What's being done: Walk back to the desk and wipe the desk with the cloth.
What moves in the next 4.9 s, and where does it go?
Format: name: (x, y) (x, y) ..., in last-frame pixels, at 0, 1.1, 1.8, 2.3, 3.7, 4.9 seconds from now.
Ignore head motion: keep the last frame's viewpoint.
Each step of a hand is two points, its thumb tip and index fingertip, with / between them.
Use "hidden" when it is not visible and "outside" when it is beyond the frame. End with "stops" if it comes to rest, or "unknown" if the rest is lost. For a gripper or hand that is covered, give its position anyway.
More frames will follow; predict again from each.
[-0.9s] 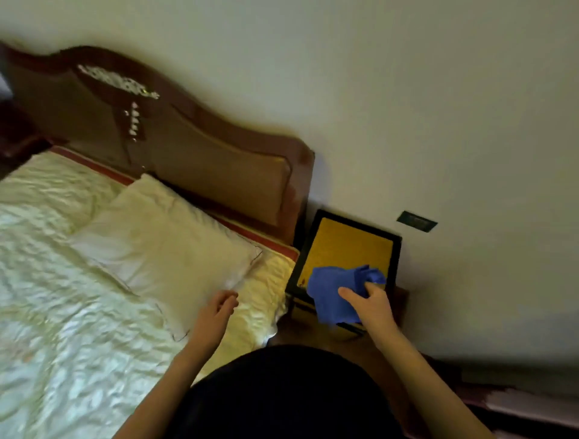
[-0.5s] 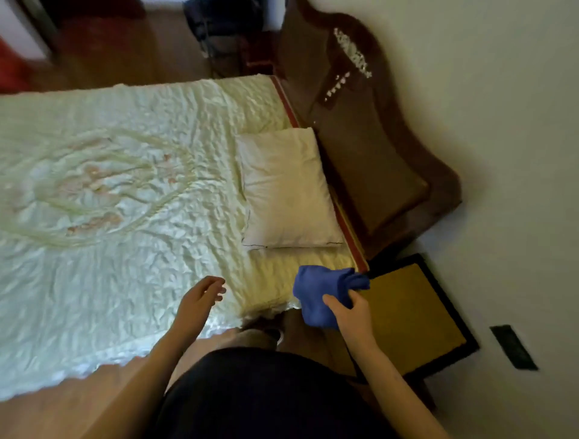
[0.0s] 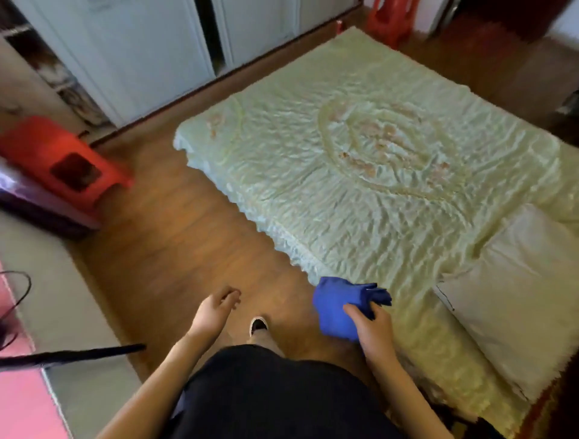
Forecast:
blue cloth: (346, 306) (170, 112) (106, 37) (132, 6) outside outside
left hand: (236, 293)/(243, 298) (80, 173)/(91, 178) (20, 55)/(33, 63) (63, 14)/(67, 15) outside outside
right hand: (347, 308)/(348, 302) (170, 110)/(172, 111) (110, 35)/(109, 33) (132, 2)/(137, 4) outside outside

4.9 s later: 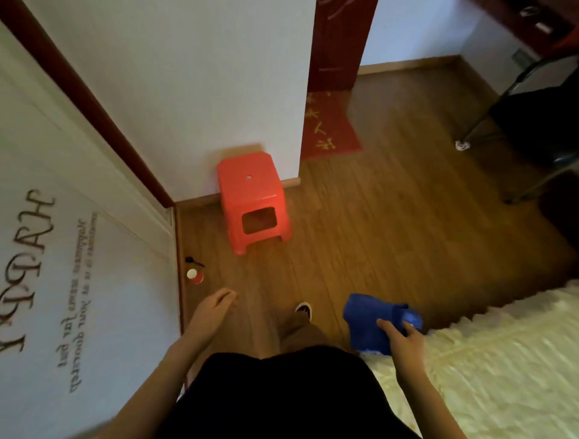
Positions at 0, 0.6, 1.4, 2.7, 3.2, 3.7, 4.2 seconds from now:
blue cloth: (376, 323) (379, 153) (463, 81) (554, 6) outside outside (578, 4)
left hand: (232, 296)/(238, 297) (268, 153)/(274, 156) (390, 54)/(394, 57) outside outside outside outside
right hand: (379, 320)/(383, 322) (382, 153)/(383, 155) (466, 80)/(468, 81) (557, 6)/(561, 5) outside outside (567, 2)/(574, 3)

